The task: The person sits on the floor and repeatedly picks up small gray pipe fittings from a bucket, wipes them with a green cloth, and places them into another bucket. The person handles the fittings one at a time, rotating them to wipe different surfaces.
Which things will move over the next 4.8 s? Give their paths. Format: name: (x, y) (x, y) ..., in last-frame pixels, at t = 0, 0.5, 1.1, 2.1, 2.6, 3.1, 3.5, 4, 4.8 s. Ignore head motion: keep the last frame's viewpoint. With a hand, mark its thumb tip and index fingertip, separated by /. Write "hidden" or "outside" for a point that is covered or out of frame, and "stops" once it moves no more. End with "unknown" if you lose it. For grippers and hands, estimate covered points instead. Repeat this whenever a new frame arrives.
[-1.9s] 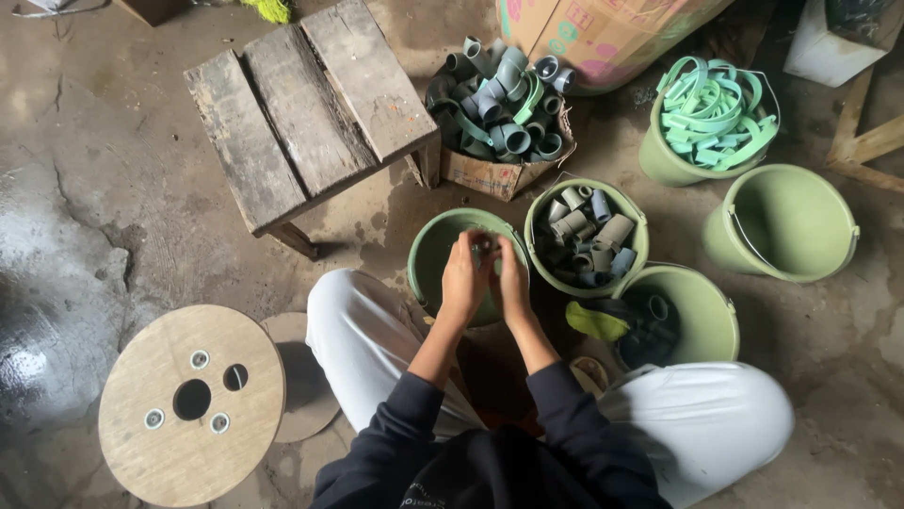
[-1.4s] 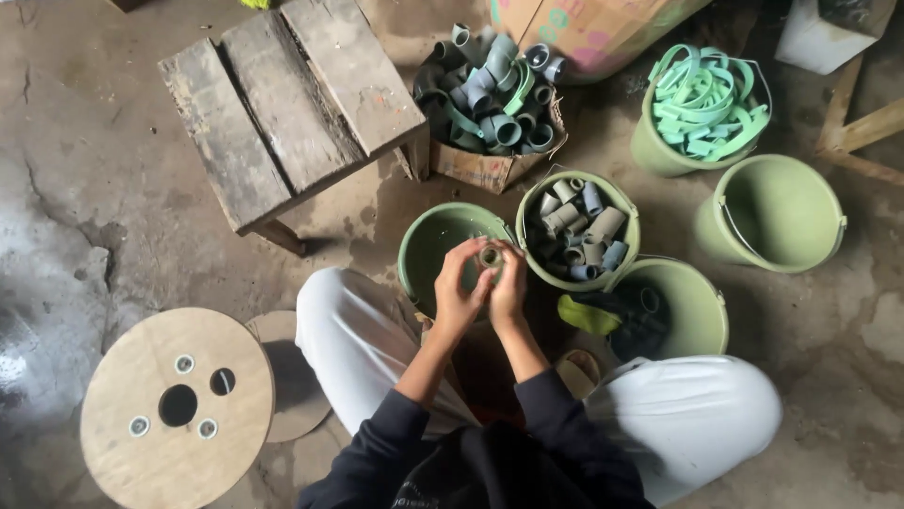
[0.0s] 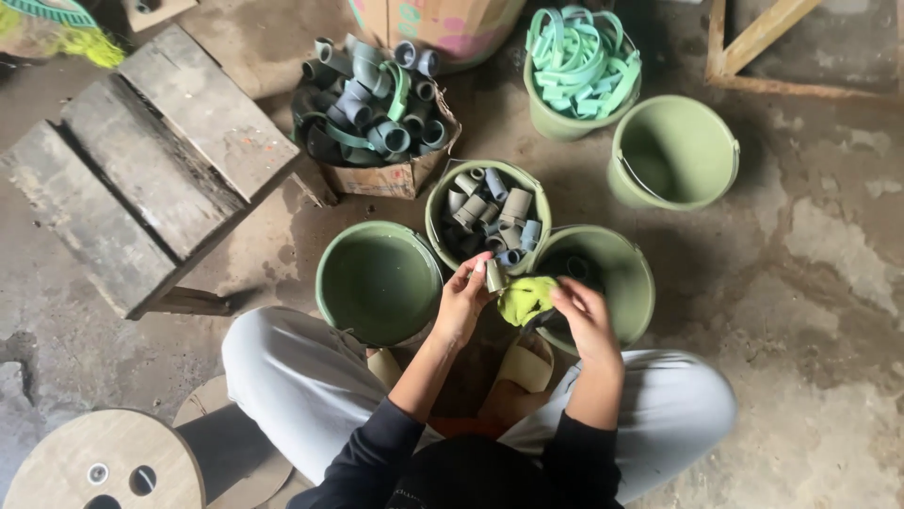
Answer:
small gray pipe fitting: (493, 274) (438, 275) (413, 276) (419, 268) (446, 274) (411, 276) (414, 284) (430, 295) (451, 308)
green and black cloth: (527, 298) (468, 297) (414, 306) (420, 322) (419, 302) (441, 309) (413, 347) (423, 334) (443, 343)
left hand: (481, 264)/(488, 254) (419, 272)/(421, 246) (406, 275)/(403, 261) (397, 271)/(405, 264) (430, 281)/(423, 288) (397, 283)/(394, 289) (401, 288)/(399, 298) (424, 308)/(414, 314) (429, 306)/(431, 292)
right hand: (547, 290)/(552, 276) (497, 276)/(503, 263) (435, 302)/(428, 298) (447, 287)/(448, 269) (439, 288)/(434, 271) (461, 297)/(469, 275) (423, 315)/(438, 286) (423, 325)/(448, 311) (437, 318)/(460, 321)

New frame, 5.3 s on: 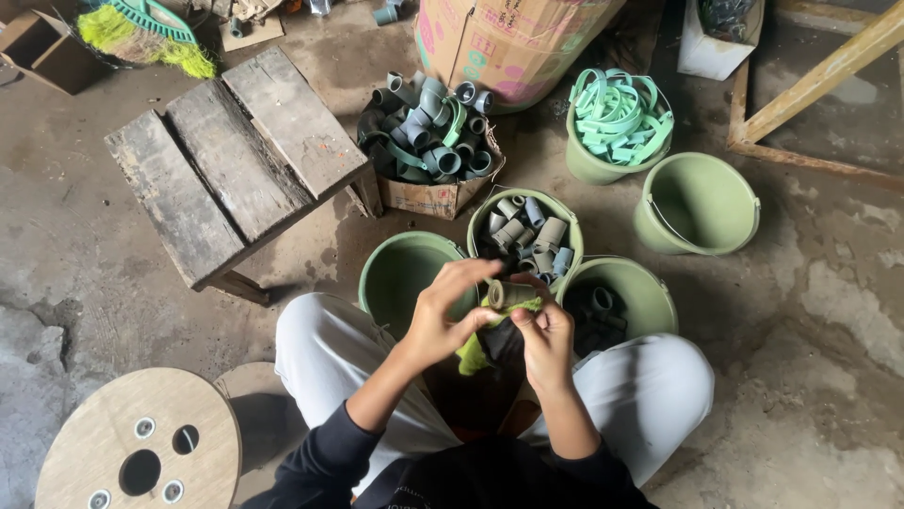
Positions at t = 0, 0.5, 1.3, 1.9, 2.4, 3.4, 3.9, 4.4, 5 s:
small gray pipe fitting: (508, 294) (502, 307) (484, 288) (486, 296) (496, 300) (510, 295) (508, 296) (504, 302) (512, 305)
green and black cloth: (489, 332) (501, 323) (520, 319) (505, 313) (498, 320) (499, 318) (498, 285) (493, 312) (490, 293)
left hand: (502, 314)/(498, 264) (504, 319)/(507, 294) (462, 283)/(470, 263) (500, 304)/(492, 281) (486, 291)/(488, 289) (504, 316)/(507, 304) (501, 313)/(492, 290) (467, 284)/(504, 302) (501, 313)/(495, 291)
right hand: (512, 305)/(514, 281) (510, 294)/(507, 295) (522, 318)/(531, 311) (496, 306)/(512, 306) (512, 303)/(519, 311) (523, 298)/(520, 290) (517, 303)/(528, 289) (517, 314)/(527, 293) (506, 303)/(533, 311)

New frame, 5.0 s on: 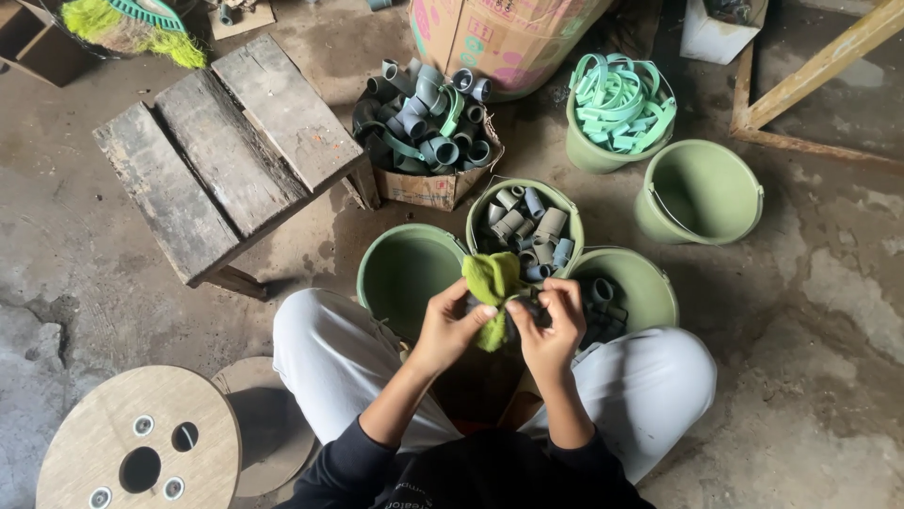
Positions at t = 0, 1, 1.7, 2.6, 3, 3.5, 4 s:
small gray pipe fitting: (514, 301) (506, 308) (496, 312) (506, 308) (490, 332) (538, 281) (605, 315)
green and black cloth: (492, 290) (490, 297) (486, 298) (491, 310) (487, 335) (522, 311) (570, 324)
left hand: (503, 309)/(497, 288) (488, 303)/(486, 285) (475, 299)/(480, 279) (469, 308)/(468, 275) (495, 303)/(498, 311) (511, 288)/(511, 285) (561, 292)/(555, 296)
right hand: (508, 300)/(535, 308) (522, 307)/(527, 300) (492, 334)/(516, 299) (514, 314)/(529, 318) (501, 331)/(504, 328) (551, 291)/(540, 297) (598, 332)/(590, 327)

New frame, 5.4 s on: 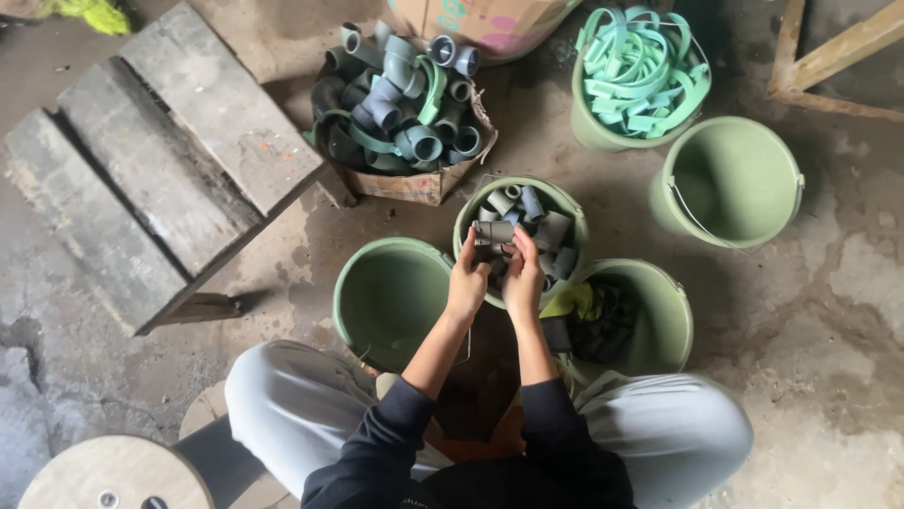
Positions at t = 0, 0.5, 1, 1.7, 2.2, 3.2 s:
small gray pipe fitting: (493, 232) (409, 287) (403, 298) (413, 304) (404, 306) hidden
left hand: (486, 270)/(471, 228) (402, 306)/(390, 279) (399, 303)/(385, 281) (407, 288)/(405, 294) (392, 286)/(392, 293) (399, 288)/(413, 301)
right hand: (520, 255)/(520, 228) (431, 299)/(425, 276) (429, 307)/(417, 296) (429, 317)/(410, 282) (405, 307)/(400, 289) (420, 289)/(430, 310)

